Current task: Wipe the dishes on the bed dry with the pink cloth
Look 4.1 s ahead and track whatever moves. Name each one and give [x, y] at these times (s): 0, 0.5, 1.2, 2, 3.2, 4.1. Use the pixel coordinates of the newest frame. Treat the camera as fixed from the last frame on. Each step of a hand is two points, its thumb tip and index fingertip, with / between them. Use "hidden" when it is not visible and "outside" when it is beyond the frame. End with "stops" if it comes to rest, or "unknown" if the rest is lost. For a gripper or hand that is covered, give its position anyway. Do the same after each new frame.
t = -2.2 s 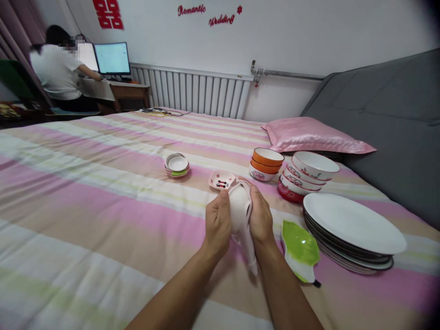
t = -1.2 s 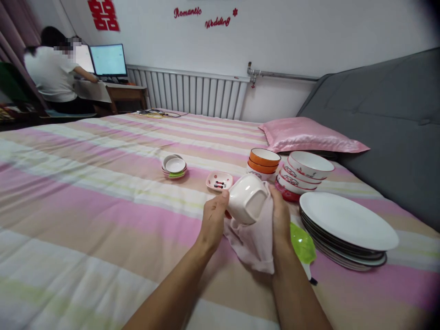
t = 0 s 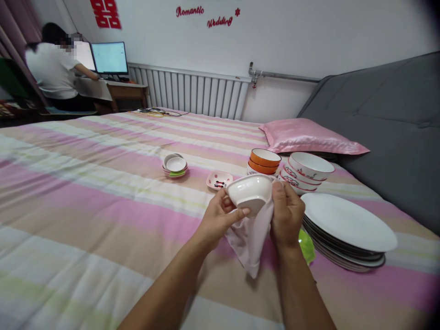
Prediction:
pink cloth: [252, 237] [247, 232] [245, 228] [265, 246] [241, 220] [228, 189]
square white dish with red bear print: [250, 194] [244, 184] [244, 180] [255, 208] [235, 180] [221, 175]
left hand: [252, 211]/[243, 188] [240, 196]/[239, 188] [236, 191]/[252, 203] [254, 224]/[248, 197] [236, 191]/[248, 200] [213, 183]/[230, 183]
right hand: [277, 184]/[271, 198] [272, 185]/[263, 178] [262, 187]/[255, 178] [270, 187]/[271, 207] [245, 195]/[254, 166] [222, 203]/[214, 186]

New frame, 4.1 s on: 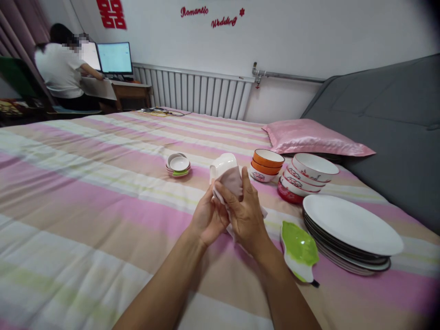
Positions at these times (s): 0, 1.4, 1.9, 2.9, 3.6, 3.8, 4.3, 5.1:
pink cloth: [232, 189] [250, 221] [247, 227] [245, 222] [240, 229] [241, 231] [247, 226] [246, 230]
square white dish with red bear print: [225, 174] [242, 191] [242, 189] [242, 185] [240, 180] [244, 184] [246, 191] [245, 194]
left hand: [217, 182]/[233, 182] [230, 191]/[248, 208] [228, 188]/[246, 210] [241, 195]/[236, 177] [225, 185]/[237, 186] [229, 189]/[238, 188] [227, 186]/[242, 190] [231, 188]/[242, 195]
right hand: [226, 203]/[218, 185] [261, 186]/[252, 177] [246, 191]/[241, 193] [259, 186]/[247, 193] [246, 200]/[238, 199] [249, 200]/[241, 198] [261, 192]/[253, 190] [260, 193]/[252, 184]

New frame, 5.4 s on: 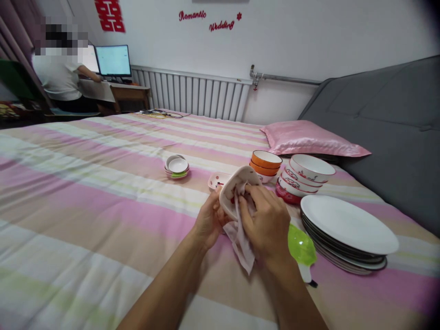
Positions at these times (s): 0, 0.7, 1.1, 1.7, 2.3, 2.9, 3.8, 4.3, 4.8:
pink cloth: [240, 235] [230, 229] [247, 216] [240, 234] [241, 245] [234, 247] stops
square white dish with red bear print: [239, 190] [242, 185] [241, 188] [247, 190] [225, 181] [218, 183] [226, 187] [227, 190] [207, 183]
left hand: [221, 187]/[232, 192] [224, 189]/[231, 198] [226, 192]/[238, 189] [230, 198]/[236, 202] [210, 188]/[220, 186] [203, 186]/[218, 184] [213, 188]/[230, 195] [221, 194]/[217, 196] [201, 191]/[197, 190]
right hand: [244, 199]/[241, 191] [228, 215]/[226, 201] [258, 193]/[259, 180] [240, 206]/[236, 195] [236, 225]/[230, 231] [236, 201]/[234, 185] [234, 201]/[230, 199] [233, 204]/[229, 201] [231, 213]/[235, 205]

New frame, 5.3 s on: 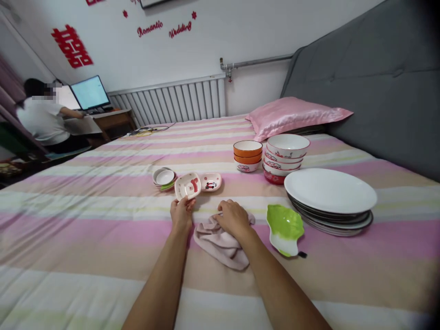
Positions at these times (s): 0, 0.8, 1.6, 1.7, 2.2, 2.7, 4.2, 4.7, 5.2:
pink cloth: [220, 242] [220, 242] [220, 242] [220, 242] [220, 242] [220, 242] [198, 226] [201, 229] [206, 220]
square white dish with red bear print: [188, 187] [207, 177] [208, 183] stops
small round white dish: [164, 177] [164, 177] [164, 177] [164, 177] [164, 175] [188, 170] [175, 185] [187, 191] [193, 194]
left hand: [189, 196]/[184, 197] [198, 177]/[199, 178] [176, 185]/[172, 181] [171, 185]/[168, 179] [170, 180]/[172, 186] [186, 174]/[187, 172] [169, 190]/[172, 185] [181, 194]/[186, 188] [185, 195]/[192, 192]
right hand: [217, 215]/[220, 210] [216, 214]/[220, 208] [217, 216]/[219, 211] [217, 216]/[219, 212] [217, 216]/[218, 212] [228, 206]/[226, 202] [221, 207]/[215, 201] [212, 213]/[210, 212] [223, 191]/[225, 194]

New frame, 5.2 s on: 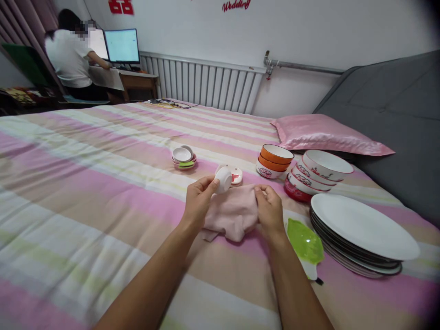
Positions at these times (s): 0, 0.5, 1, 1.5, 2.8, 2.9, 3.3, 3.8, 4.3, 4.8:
pink cloth: [232, 211] [247, 208] [237, 213] [245, 217] [240, 215] [239, 216] [240, 215] [237, 214] [237, 214] [241, 216]
small round white dish: [223, 180] [225, 179] [239, 187] [251, 193] [245, 187] [242, 186] [239, 185] [228, 191] stops
left hand: [221, 179]/[224, 177] [225, 180]/[227, 178] [241, 191]/[245, 188] [247, 201]/[252, 196] [234, 190]/[242, 183] [232, 188]/[240, 182] [240, 198]/[238, 183] [244, 201]/[236, 200] [242, 199]/[236, 196] [240, 199]/[236, 202]
right hand: [255, 187]/[253, 190] [288, 189]/[289, 190] [248, 185]/[246, 187] [262, 180]/[260, 182] [264, 179]/[255, 176] [257, 181]/[253, 173] [246, 188]/[248, 172] [238, 195]/[242, 175] [247, 186]/[239, 181] [248, 186]/[241, 177]

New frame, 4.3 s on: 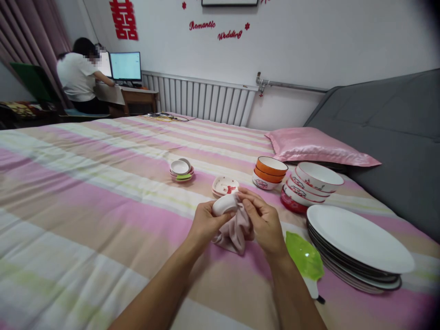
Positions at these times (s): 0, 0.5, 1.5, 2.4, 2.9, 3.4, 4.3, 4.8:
pink cloth: [236, 229] [240, 230] [235, 229] [243, 234] [237, 245] [238, 237] [240, 223] [236, 224]
small round white dish: [225, 205] [227, 206] [231, 206] [245, 216] [245, 216] [240, 210] [225, 206] [221, 203]
left hand: [240, 213]/[234, 210] [238, 213]/[234, 216] [227, 216]/[238, 204] [245, 230]/[259, 226] [253, 231]/[250, 233] [243, 213]/[245, 204] [237, 212]/[233, 201] [233, 209]/[228, 196]
right hand: [245, 200]/[236, 195] [246, 200]/[239, 191] [244, 201]/[230, 191] [259, 197]/[241, 193] [264, 194]/[241, 193] unknown

